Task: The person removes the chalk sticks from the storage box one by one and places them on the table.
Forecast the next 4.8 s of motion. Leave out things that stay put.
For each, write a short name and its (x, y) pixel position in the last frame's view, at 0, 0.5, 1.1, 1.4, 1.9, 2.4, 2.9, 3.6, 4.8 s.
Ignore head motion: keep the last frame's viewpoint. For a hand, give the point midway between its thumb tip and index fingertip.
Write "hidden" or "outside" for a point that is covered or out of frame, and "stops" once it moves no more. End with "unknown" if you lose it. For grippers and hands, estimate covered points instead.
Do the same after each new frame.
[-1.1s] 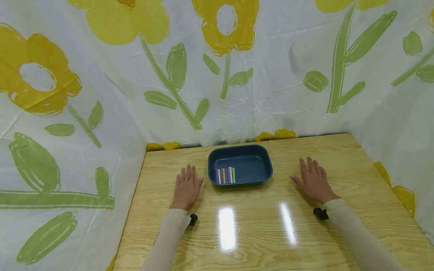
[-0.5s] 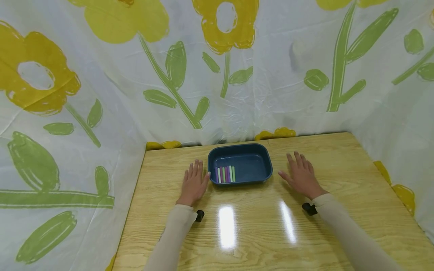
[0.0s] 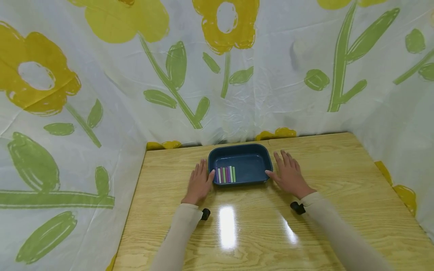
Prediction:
green chalk stick: (234, 175) (234, 175) (234, 175) (234, 175) (234, 175) (234, 175) (234, 175) (234, 173) (280, 159)
right hand: (271, 163) (257, 164) (244, 167) (239, 168) (234, 166) (233, 169) (232, 173) (232, 170) (280, 154)

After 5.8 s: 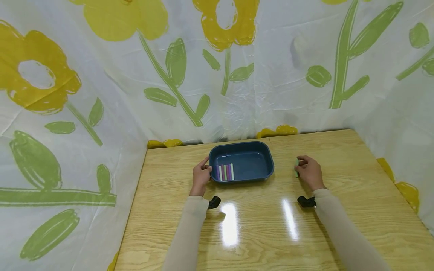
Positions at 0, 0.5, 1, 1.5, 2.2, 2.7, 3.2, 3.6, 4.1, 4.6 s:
pale mint chalk stick: (232, 172) (232, 172) (232, 172) (232, 172) (232, 172) (232, 172) (232, 172) (232, 173) (233, 171) (237, 161)
right hand: (296, 162) (295, 157) (274, 152) (250, 156) (233, 159) (231, 163) (230, 167) (230, 170) (231, 169) (236, 156)

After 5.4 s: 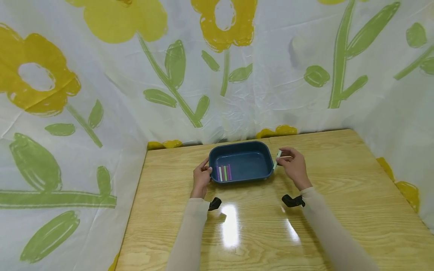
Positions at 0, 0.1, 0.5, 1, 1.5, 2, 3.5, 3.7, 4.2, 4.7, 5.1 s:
pale mint chalk stick: (277, 159) (281, 159) (295, 162) (305, 168) (306, 170) (299, 169) stops
right hand: (277, 154) (281, 154) (295, 156) (307, 162) (307, 164) (306, 163) (238, 162) (232, 164) (228, 166) (226, 168) (227, 171)

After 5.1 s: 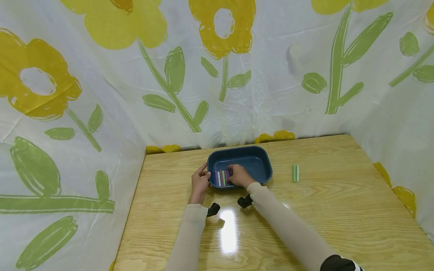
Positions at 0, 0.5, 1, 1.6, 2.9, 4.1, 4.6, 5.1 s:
violet chalk stick: (229, 177) (229, 175) (236, 167) (261, 163) (304, 174) hidden (301, 173) (301, 173)
right hand: (225, 176) (227, 174) (234, 162) (260, 157) (304, 167) (289, 163) (267, 162) (247, 165)

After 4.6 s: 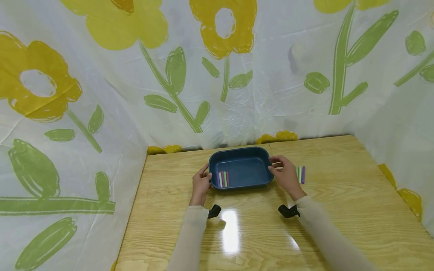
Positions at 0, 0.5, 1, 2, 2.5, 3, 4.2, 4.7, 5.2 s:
magenta chalk stick: (228, 179) (228, 179) (228, 179) (228, 179) (228, 179) (227, 179) (232, 169) (253, 165) (278, 167)
right hand: (268, 163) (248, 167) (233, 169) (226, 172) (225, 176) (225, 178) (230, 164) (252, 160) (278, 161)

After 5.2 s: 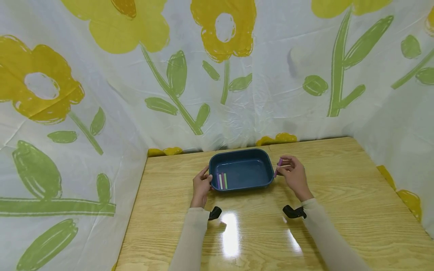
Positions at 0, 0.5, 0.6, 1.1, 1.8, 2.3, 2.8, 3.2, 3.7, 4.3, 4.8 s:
magenta chalk stick: (278, 168) (297, 172) (300, 173) (309, 176) (310, 177) (306, 176) stops
right hand: (278, 163) (299, 166) (302, 167) (310, 170) (311, 171) (310, 170) (298, 165) (281, 163) (257, 164) (235, 168) (224, 170)

